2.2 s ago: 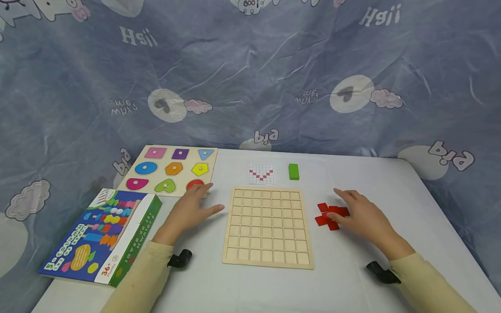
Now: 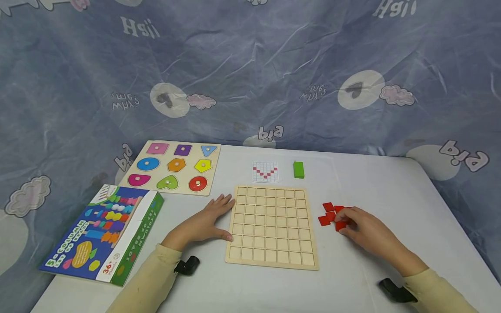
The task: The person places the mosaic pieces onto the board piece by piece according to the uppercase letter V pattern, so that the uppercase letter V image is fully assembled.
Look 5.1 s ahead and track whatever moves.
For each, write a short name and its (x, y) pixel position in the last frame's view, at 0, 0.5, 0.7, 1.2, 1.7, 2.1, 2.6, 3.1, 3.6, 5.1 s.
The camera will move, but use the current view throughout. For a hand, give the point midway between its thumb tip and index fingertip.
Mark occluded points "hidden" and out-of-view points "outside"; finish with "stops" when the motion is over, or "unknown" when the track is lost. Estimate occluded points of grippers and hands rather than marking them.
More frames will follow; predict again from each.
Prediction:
red square mosaic tile: (341, 225) (340, 226) (340, 225) (332, 222) (324, 218) (315, 218) (303, 222) (291, 228) (282, 234) (271, 243)
right hand: (343, 228) (343, 229) (343, 228) (340, 223) (330, 219) (322, 218) (311, 223) (298, 228) (289, 234) (278, 244)

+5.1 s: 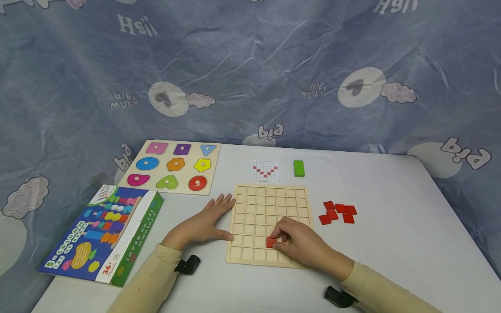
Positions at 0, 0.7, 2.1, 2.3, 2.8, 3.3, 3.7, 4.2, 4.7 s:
right hand: (278, 244) (276, 244) (289, 238) (294, 236) (311, 230) (326, 222) (329, 221) stops

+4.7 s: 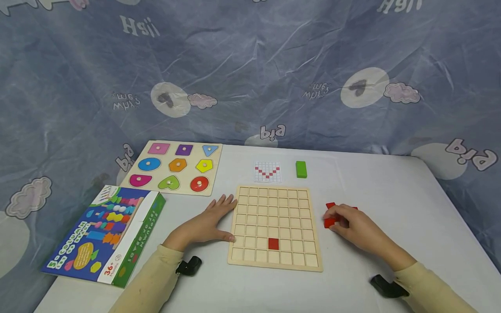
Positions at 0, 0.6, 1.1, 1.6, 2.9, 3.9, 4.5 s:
red square mosaic tile: (329, 223) (328, 223) (324, 220) (314, 220) (284, 228) (268, 231) (263, 230)
right hand: (334, 225) (333, 226) (330, 220) (321, 221) (291, 228) (275, 231) (270, 232)

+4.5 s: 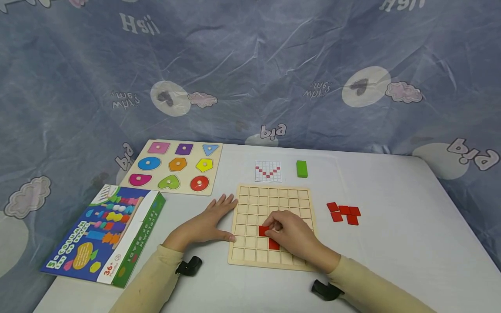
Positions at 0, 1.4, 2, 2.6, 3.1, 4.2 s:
right hand: (271, 232) (267, 232) (270, 231) (282, 230) (299, 229) (340, 217)

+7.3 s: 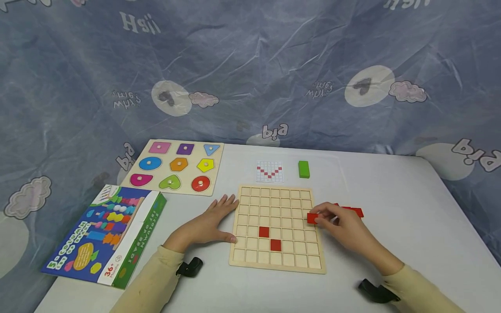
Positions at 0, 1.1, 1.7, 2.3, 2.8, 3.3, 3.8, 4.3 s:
red square mosaic tile: (312, 218) (283, 219) (269, 219) (258, 219) (253, 219) stops
right hand: (319, 218) (290, 218) (274, 218) (264, 218) (260, 220) stops

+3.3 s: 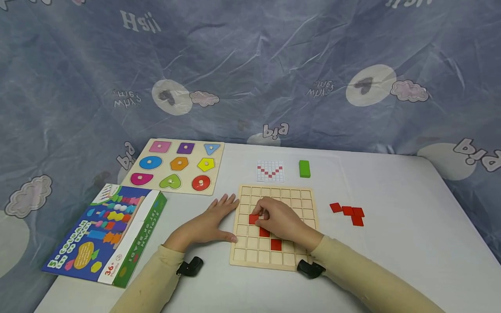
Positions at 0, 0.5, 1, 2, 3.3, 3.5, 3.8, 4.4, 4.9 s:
right hand: (260, 220) (259, 220) (259, 220) (266, 219) (304, 222) (312, 220) (325, 215) (340, 208) (340, 209)

